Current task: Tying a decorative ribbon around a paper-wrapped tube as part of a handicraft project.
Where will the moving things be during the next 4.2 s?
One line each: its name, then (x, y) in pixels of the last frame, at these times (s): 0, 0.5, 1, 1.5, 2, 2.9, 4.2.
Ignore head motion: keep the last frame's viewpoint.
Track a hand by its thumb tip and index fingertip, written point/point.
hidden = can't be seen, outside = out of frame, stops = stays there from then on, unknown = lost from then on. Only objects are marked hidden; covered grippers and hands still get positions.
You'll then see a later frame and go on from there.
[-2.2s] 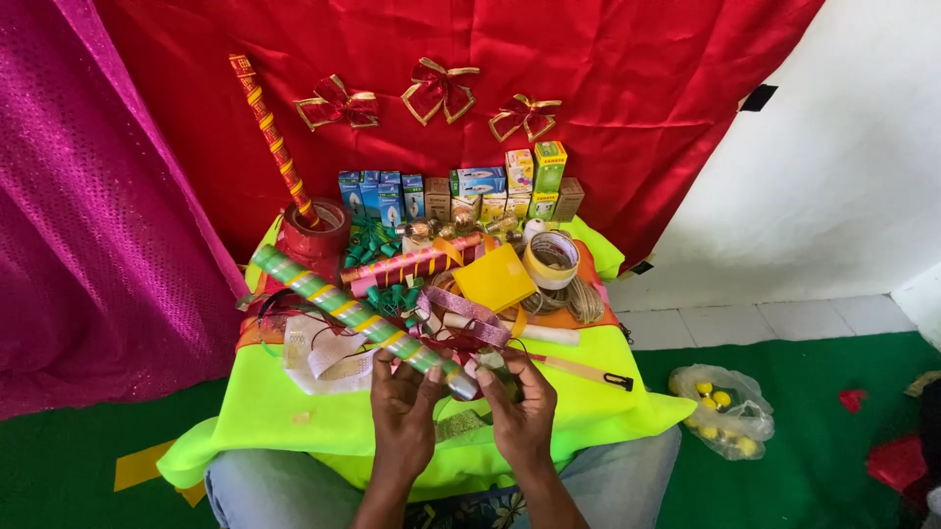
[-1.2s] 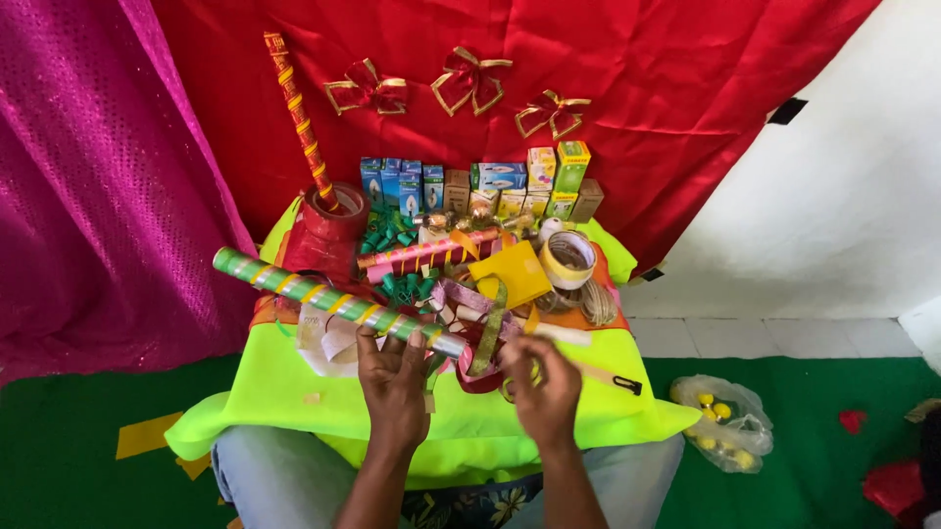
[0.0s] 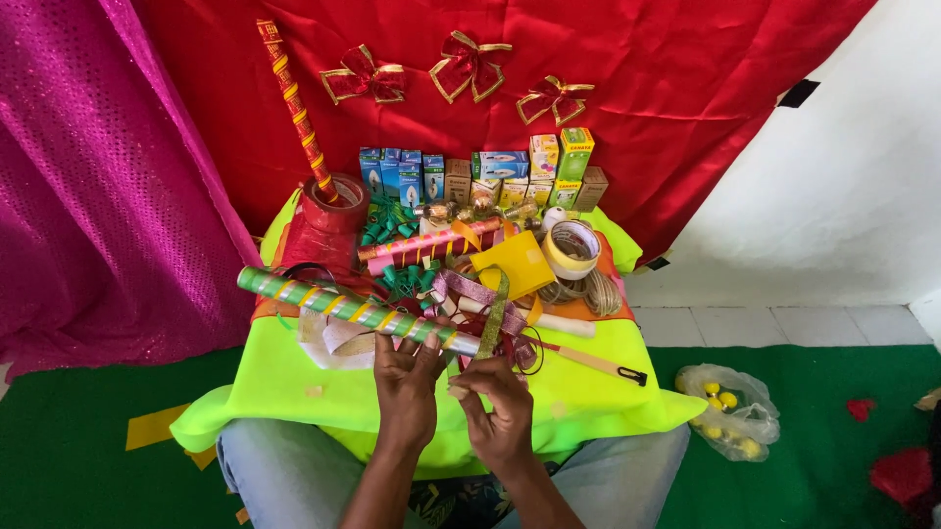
green paper-wrapped tube with yellow spiral: (359, 312) (374, 316) (378, 318) (376, 311) (374, 313) (316, 301) (453, 273)
olive-gold glitter ribbon: (496, 313) (496, 313) (496, 313) (496, 313) (496, 313) (487, 332) (487, 330)
left hand: (433, 340)/(378, 320) (451, 351)/(426, 318) (463, 366)/(441, 321) (474, 369)/(432, 308) (454, 365)/(415, 310) (405, 353)/(382, 315) (456, 342)/(466, 321)
right hand: (456, 387)/(452, 381) (490, 359)/(488, 360) (486, 355)/(485, 361) (482, 361)/(490, 366) (480, 372)/(481, 351) (494, 305)/(498, 293) (505, 353)/(497, 336)

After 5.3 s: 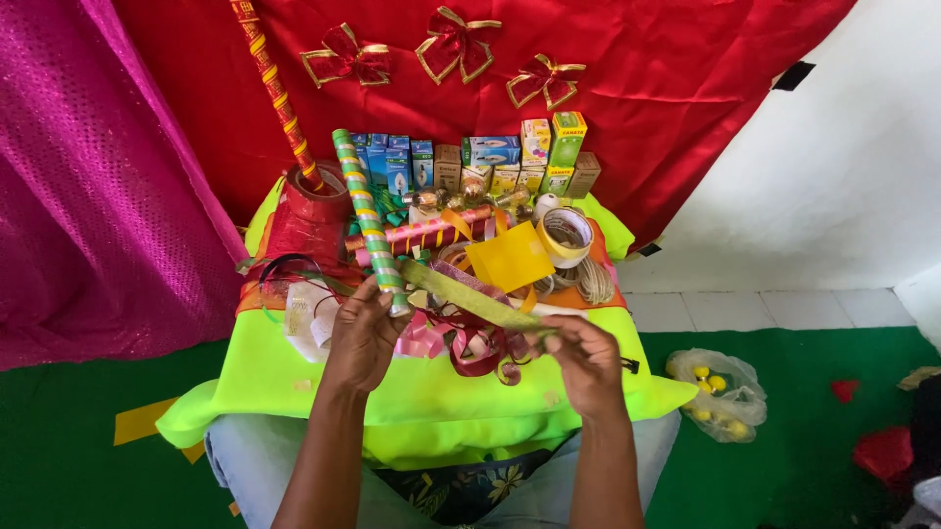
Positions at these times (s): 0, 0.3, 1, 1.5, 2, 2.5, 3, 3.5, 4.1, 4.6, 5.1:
green paper-wrapped tube with yellow spiral: (370, 223) (399, 235) (436, 241) (428, 245) (434, 247) (486, 293) (490, 284) (496, 278) (481, 272) (454, 251) (444, 246)
olive-gold glitter ribbon: (473, 301) (479, 300) (519, 333) (507, 337) (496, 354) (490, 371) (491, 372) (493, 373) (490, 364) (492, 350) (491, 359)
left hand: (389, 296)/(393, 273) (412, 312)/(416, 286) (437, 325)/(451, 297) (437, 322)/(454, 294) (440, 332)/(459, 305) (468, 373)/(486, 352) (464, 368)/(477, 349) (469, 369)/(479, 347) (474, 369)/(485, 351) (445, 343)/(455, 327) (438, 338)/(449, 323)
right hand: (547, 340)/(541, 320) (576, 339)/(591, 291) (561, 312)/(554, 297) (515, 331)/(521, 310) (511, 332)/(516, 316) (488, 315)/(469, 329) (479, 303)/(486, 319) (479, 301)/(487, 311) (480, 302)/(472, 302) (495, 321)/(501, 291) (487, 335)/(485, 330)

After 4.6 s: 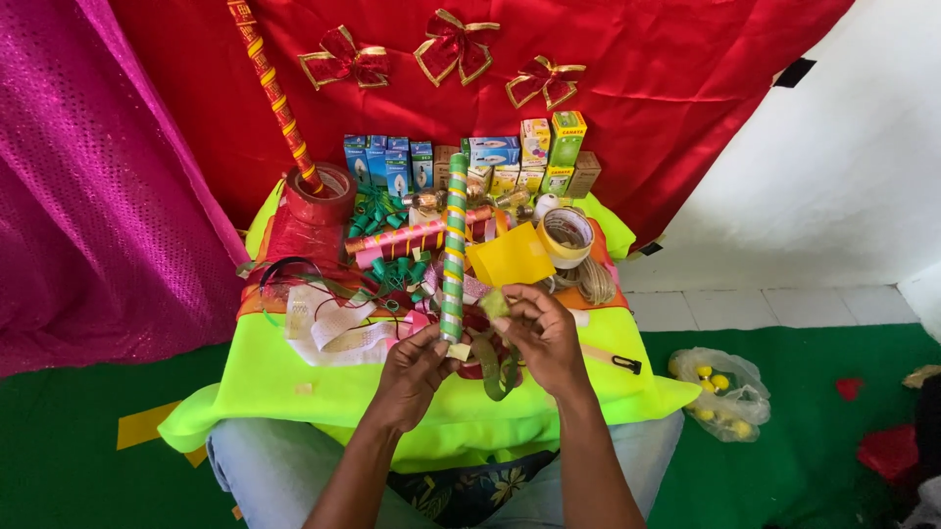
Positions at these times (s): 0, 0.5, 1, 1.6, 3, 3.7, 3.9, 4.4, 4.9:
olive-gold glitter ribbon: (493, 353) (492, 361) (492, 367) (489, 369) (490, 375) (493, 368) (490, 370) stops
right hand: (496, 323)/(501, 292) (487, 337)/(485, 332) (481, 345)/(478, 342) (470, 352)/(473, 339) (470, 351)/(470, 346) (484, 342)/(479, 342) (481, 345)/(476, 342) (477, 347)/(472, 347) (476, 343)/(478, 343)

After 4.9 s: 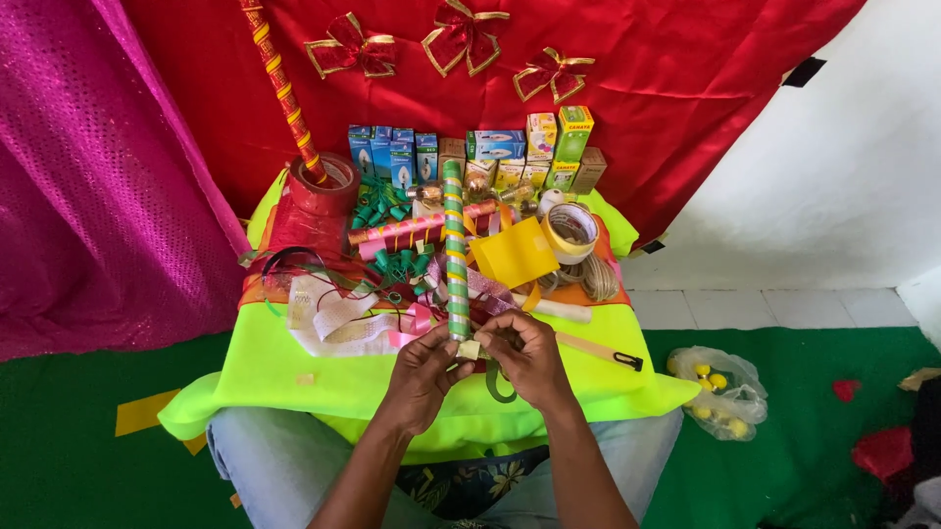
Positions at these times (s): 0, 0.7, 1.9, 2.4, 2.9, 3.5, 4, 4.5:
green paper-wrapped tube with yellow spiral: (456, 256) (455, 257) (466, 256) (446, 270) (415, 270) (403, 275) (396, 281) (382, 278)
olive-gold glitter ribbon: (493, 370) (490, 372) (493, 378) (494, 381) (492, 381) (473, 349) (473, 350) (486, 345)
left hand: (457, 347)/(462, 330) (456, 346)/(464, 331) (461, 363)/(476, 336) (463, 362)/(467, 326) (454, 346)/(460, 320) (441, 341)/(443, 315) stops
right hand: (479, 337)/(481, 337) (468, 349)/(473, 342) (467, 360)/(476, 344) (465, 358)/(462, 332) (453, 362)/(458, 336) (489, 334)/(485, 330) (482, 330)/(478, 326) (478, 325)/(473, 326)

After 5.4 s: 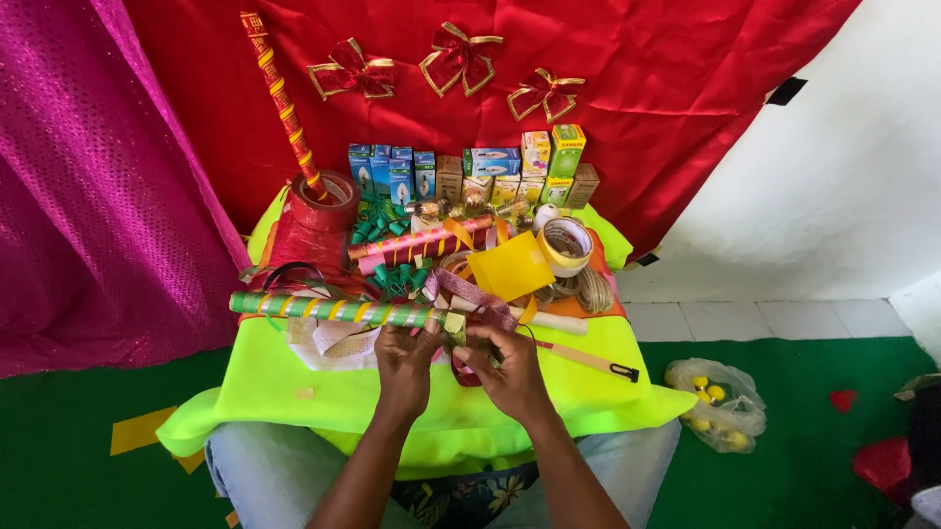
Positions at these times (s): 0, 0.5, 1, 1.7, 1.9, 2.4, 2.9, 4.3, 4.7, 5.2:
olive-gold glitter ribbon: (457, 334) (460, 343) (458, 341) (465, 344) (464, 340) (466, 327) (469, 332) (464, 329) (462, 333) (461, 357)
left hand: (438, 323)/(431, 319) (433, 335)/(426, 328) (436, 326)/(433, 318) (445, 328)/(444, 319) (444, 327)/(443, 319) (449, 315)/(443, 332) (451, 324)/(453, 315) (447, 312)/(449, 322) (442, 309)/(439, 314) (436, 314)/(434, 321)
right hand: (458, 348)/(461, 337) (462, 341)/(449, 352) (460, 342)/(454, 353) (467, 340)/(456, 353) (465, 341)/(460, 357) (466, 352)/(459, 344) (478, 348)/(478, 331) (463, 358)/(461, 330) (476, 356)/(473, 341) (485, 350)/(484, 336)

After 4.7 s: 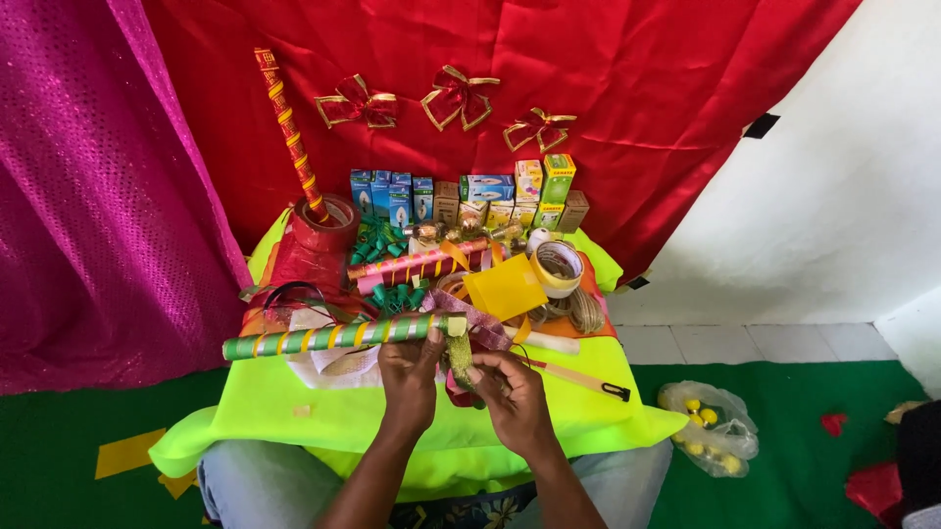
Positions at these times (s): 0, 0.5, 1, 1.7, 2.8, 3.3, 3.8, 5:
green paper-wrapped tube with yellow spiral: (343, 336) (336, 341) (345, 339) (349, 343) (336, 346) (333, 348) (325, 349) (336, 327)
olive-gold glitter ribbon: (459, 353) (458, 376) (462, 375) (454, 363) (443, 356) (457, 334) (428, 307) (443, 319)
left hand: (440, 328)/(437, 333) (434, 333)/(432, 340) (438, 335)/(444, 342) (438, 344)/(441, 377) (419, 351)/(425, 350) (415, 350)/(417, 345) (403, 349)/(404, 345) (419, 339)/(417, 337)
right hand: (472, 375)/(469, 360) (481, 369)/(480, 356) (483, 361)/(476, 349) (449, 360)/(445, 363) (445, 360)/(441, 373) (463, 342)/(459, 328) (448, 290)/(427, 269) (459, 320)/(444, 308)

